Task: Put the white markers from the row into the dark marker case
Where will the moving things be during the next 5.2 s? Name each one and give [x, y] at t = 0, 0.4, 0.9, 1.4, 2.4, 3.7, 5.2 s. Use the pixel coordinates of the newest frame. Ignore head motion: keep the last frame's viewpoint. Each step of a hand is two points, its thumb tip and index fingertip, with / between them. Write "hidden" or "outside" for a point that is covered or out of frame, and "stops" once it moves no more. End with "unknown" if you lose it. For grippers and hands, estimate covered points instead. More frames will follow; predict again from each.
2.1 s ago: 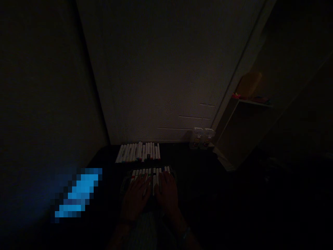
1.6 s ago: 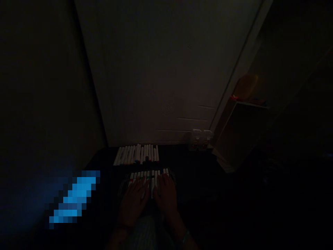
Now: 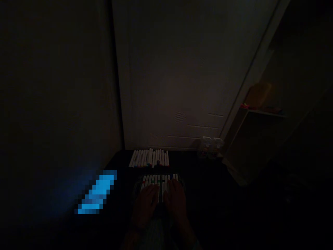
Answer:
right hand: [169, 193]/[169, 181] [169, 193]/[169, 182] [169, 193]/[169, 181] [169, 193]/[170, 181] [168, 193]/[169, 182] [168, 193]/[170, 181] [184, 194]/[185, 186]

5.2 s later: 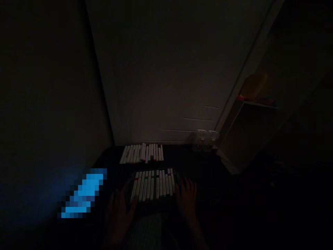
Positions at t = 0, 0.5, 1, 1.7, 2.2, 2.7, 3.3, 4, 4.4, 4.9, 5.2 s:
marker case with handle and label: [153, 185] [153, 185] [154, 185] [154, 185] [155, 184] [155, 183] [158, 180] [156, 181] [158, 185] stops

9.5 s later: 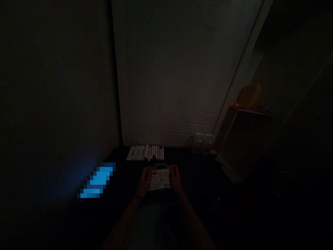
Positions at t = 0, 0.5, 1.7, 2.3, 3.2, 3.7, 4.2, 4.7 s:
marker case with handle and label: [161, 178] [160, 178] [157, 174] [172, 168] [158, 169] [159, 168] [166, 162] [167, 163]
left hand: [152, 171]/[153, 169] [152, 171]/[153, 169] [148, 172]/[146, 167] [170, 170]/[166, 161] [149, 168]/[147, 164] [149, 169]/[148, 164] [169, 164]/[162, 151] [162, 168]/[157, 158]
right hand: [173, 169]/[170, 168] [173, 168]/[170, 168] [167, 173]/[168, 165] unknown

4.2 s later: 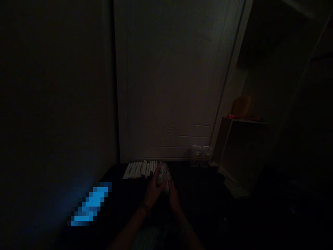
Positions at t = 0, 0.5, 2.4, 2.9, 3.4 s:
marker case with handle and label: [164, 178] [165, 180] [161, 187] [175, 174] [185, 165]
left hand: [166, 180]/[159, 166] [159, 185]/[155, 174] [147, 186]/[148, 182] [152, 190]/[153, 189] [153, 191]/[154, 192]
right hand: [172, 183]/[168, 180] [178, 183]/[177, 177] [172, 184]/[172, 179] unknown

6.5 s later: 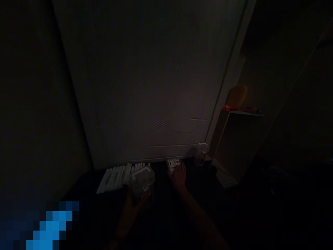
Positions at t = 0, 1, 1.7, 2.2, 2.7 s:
left hand: [146, 194]/[134, 182] [147, 199]/[144, 189] [150, 202]/[147, 193] [151, 205]/[148, 196] [151, 204]/[147, 198]
right hand: [169, 173]/[177, 166] [187, 169]/[181, 165] [184, 168]/[183, 162] [196, 158]/[210, 155] [194, 158]/[203, 153]

